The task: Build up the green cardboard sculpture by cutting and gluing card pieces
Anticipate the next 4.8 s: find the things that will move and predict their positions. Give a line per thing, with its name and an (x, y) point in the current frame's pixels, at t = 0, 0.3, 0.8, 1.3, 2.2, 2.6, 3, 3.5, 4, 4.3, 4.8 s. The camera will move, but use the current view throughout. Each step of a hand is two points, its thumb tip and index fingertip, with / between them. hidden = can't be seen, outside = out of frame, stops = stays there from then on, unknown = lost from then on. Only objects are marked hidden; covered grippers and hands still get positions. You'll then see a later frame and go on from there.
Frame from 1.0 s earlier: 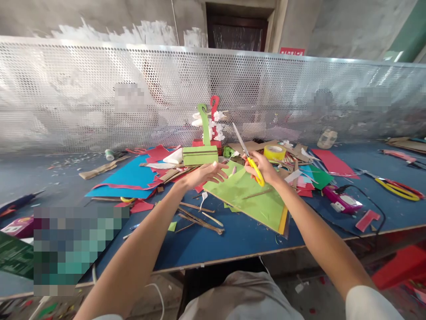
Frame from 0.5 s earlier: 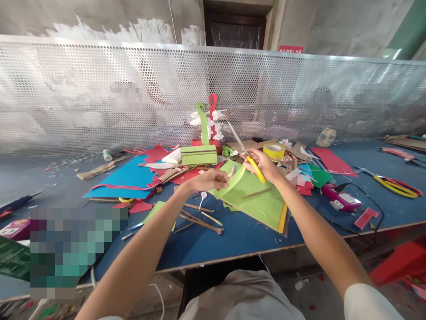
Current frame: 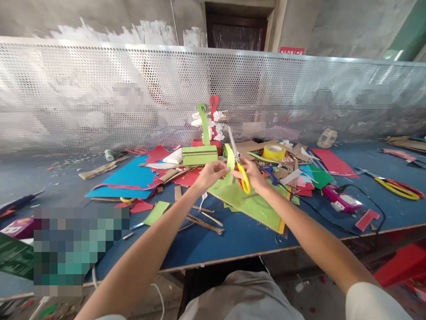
light green card strip: (230, 163) (235, 161) (214, 150) (200, 148) (201, 144) (202, 145) (202, 146) (202, 148) stops
left hand: (233, 169)/(226, 171) (235, 176)/(229, 177) (224, 165)/(219, 168) (212, 156)/(209, 159) (217, 156)/(214, 160) (216, 156)/(214, 160) (216, 156)/(212, 160) (209, 156)/(206, 159) stops
right hand: (229, 174)/(232, 163) (233, 168)/(237, 159) (234, 167)/(237, 164) (236, 180)/(238, 177) (230, 179)/(234, 179) stops

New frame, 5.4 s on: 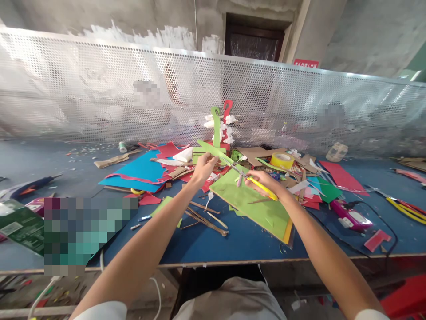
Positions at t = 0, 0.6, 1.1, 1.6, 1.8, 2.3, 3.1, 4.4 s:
light green card strip: (217, 152) (218, 152) (219, 152) (220, 153) (221, 154) (222, 155) (223, 156) (225, 158)

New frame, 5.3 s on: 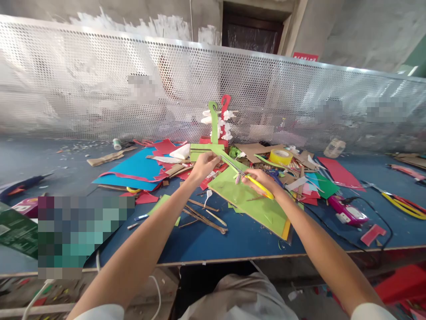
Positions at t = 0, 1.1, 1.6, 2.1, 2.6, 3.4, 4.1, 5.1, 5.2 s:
light green card strip: (226, 157) (225, 157) (226, 157) (227, 157) (229, 159) (230, 160) (231, 161) stops

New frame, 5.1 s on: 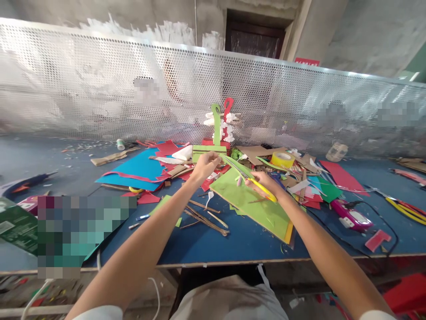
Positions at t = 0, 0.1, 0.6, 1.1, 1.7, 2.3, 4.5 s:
scissors with yellow and orange handles: (250, 180) (250, 180) (248, 180) (248, 180) (251, 187) (250, 190) (251, 194)
light green card strip: (235, 164) (235, 165) (235, 164) (235, 164) (221, 165) (224, 167) (233, 192)
left hand: (222, 159)/(221, 161) (223, 158)/(220, 161) (224, 159)/(221, 161) (225, 159)/(222, 162) (218, 159)/(215, 159) (224, 166)/(220, 162) (199, 150)/(194, 147)
right hand: (242, 183)/(248, 186) (242, 184)/(248, 187) (241, 183)/(243, 185) (240, 182)/(246, 186) (246, 193)/(250, 187) (253, 196)/(247, 188) (243, 188)/(240, 189)

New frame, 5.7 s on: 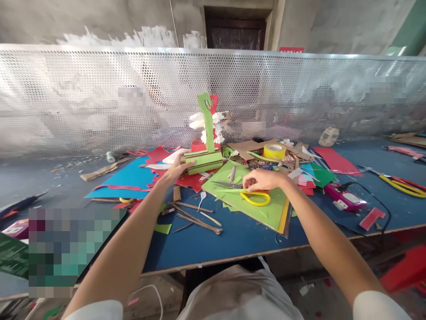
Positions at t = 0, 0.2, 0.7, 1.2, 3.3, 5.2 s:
light green card strip: (240, 191) (247, 193) (253, 193) stops
green cardboard sculpture: (204, 160) (204, 158) (213, 156) (215, 155) (232, 156) hidden
blue hot glue gun: hidden hidden (271, 171) (269, 164) (240, 162) (239, 160)
left hand: (197, 162)/(191, 153) (196, 160)/(190, 152) (204, 162)/(197, 151) (206, 160)/(199, 151) (222, 174)/(215, 153) unknown
right hand: (248, 191)/(246, 192) (252, 195)/(250, 192) (263, 170)/(278, 175) (267, 168)/(276, 173) (234, 166)/(240, 173) (233, 163)/(236, 166)

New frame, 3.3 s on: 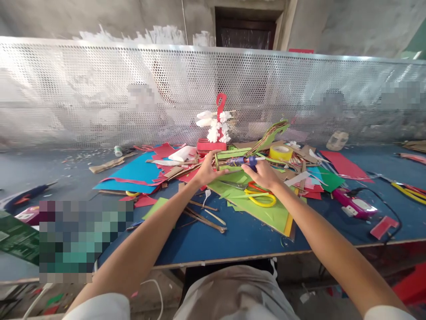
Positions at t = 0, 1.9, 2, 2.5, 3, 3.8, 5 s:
blue hot glue gun: (246, 162) (245, 160) (249, 157) (250, 156) (251, 156) (267, 152) (273, 149)
right hand: (241, 165)/(246, 172) (240, 162)/(242, 165) (243, 161)/(245, 164) (244, 160)/(244, 164) (247, 159)/(247, 162) (259, 154)/(260, 160) (264, 149)/(265, 155)

